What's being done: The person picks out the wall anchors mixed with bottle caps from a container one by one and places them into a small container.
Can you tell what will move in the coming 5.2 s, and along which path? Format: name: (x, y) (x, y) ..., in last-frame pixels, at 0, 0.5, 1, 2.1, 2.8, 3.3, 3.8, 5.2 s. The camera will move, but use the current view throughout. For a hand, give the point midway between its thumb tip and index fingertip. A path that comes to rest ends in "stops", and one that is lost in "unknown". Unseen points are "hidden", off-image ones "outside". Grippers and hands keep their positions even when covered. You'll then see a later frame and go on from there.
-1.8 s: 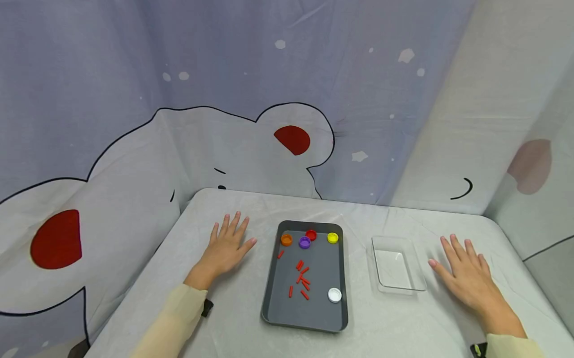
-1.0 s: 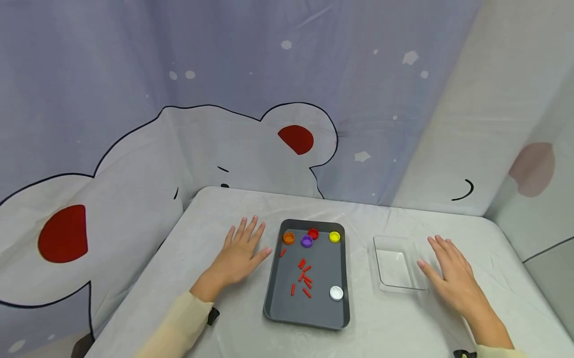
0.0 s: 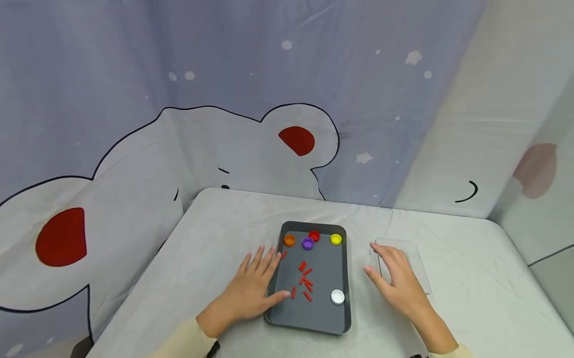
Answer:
red wall anchor: (294, 292) (294, 292) (294, 292) (293, 291) (295, 292) (316, 276) (363, 264) hidden
right hand: (363, 255) (328, 264) (302, 275) (290, 290) (292, 291) (313, 278) (358, 265) (377, 252)

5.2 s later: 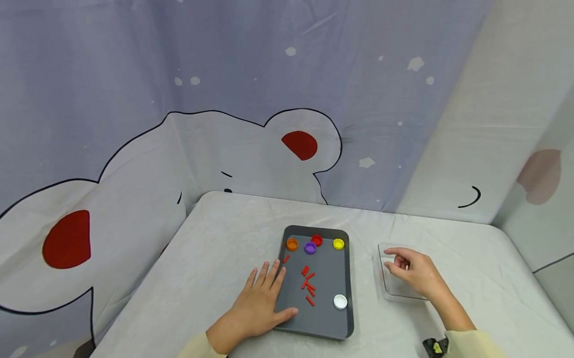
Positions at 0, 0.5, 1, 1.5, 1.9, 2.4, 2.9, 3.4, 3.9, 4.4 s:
right hand: (380, 257) (347, 255) (324, 258) (309, 263) (308, 269) (311, 272) (311, 271) (312, 276) (308, 276) (311, 270)

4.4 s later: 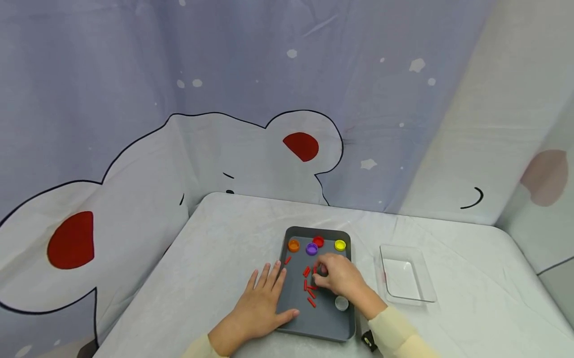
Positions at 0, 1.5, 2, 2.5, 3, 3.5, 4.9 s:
red wall anchor: (313, 279) (398, 263) (407, 265) (408, 291) stops
right hand: (313, 271) (393, 264) (403, 264) (393, 264) (359, 267) (334, 273) (311, 287)

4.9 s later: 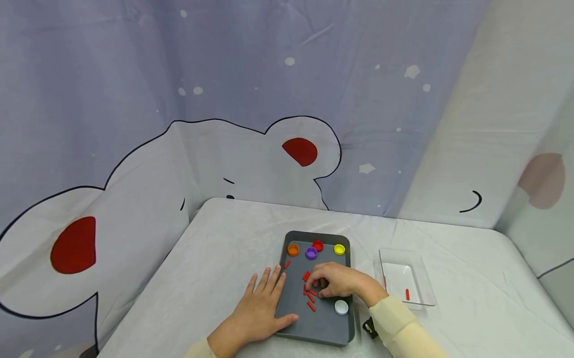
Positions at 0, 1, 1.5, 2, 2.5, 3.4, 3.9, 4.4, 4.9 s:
red wall anchor: (312, 291) (311, 292) (312, 292) (312, 285) (329, 275) (381, 264) (401, 263) (405, 264) (399, 265)
right hand: (310, 291) (308, 291) (309, 291) (310, 285) (326, 275) (376, 265) (396, 264) (401, 264) (384, 263)

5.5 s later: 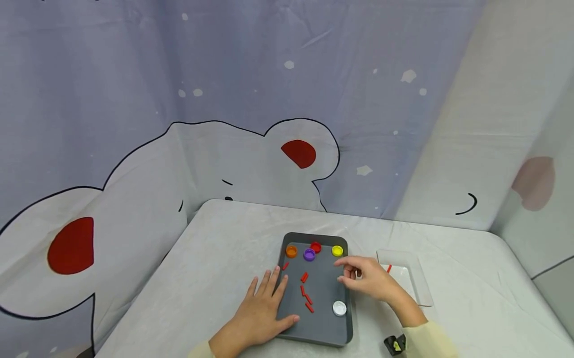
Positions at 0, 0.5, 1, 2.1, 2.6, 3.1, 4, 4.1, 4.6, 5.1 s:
red wall anchor: (309, 299) (309, 299) (309, 299) (309, 300) (311, 297) (316, 288) (371, 271) (377, 271) (396, 270) (392, 281)
right hand: (333, 272) (313, 287) (307, 297) (307, 298) (309, 296) (314, 287) (367, 271) (373, 271) (391, 271) (396, 268)

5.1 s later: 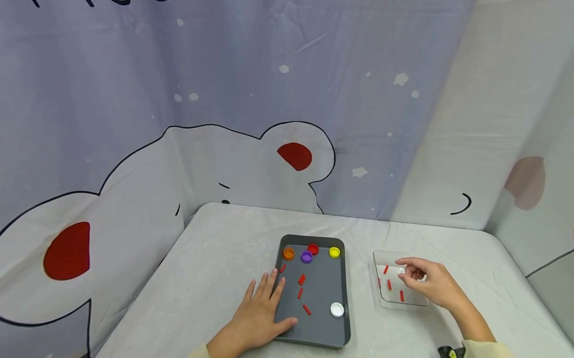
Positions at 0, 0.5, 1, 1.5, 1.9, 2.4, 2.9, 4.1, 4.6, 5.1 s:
red wall anchor: (307, 309) (307, 309) (307, 309) (307, 309) (307, 309) (307, 309) (308, 310) (318, 290) (351, 278) (385, 272)
right hand: (393, 269) (364, 271) (325, 285) (307, 301) (302, 307) (302, 309) (303, 310) (315, 289) (347, 278) (379, 272)

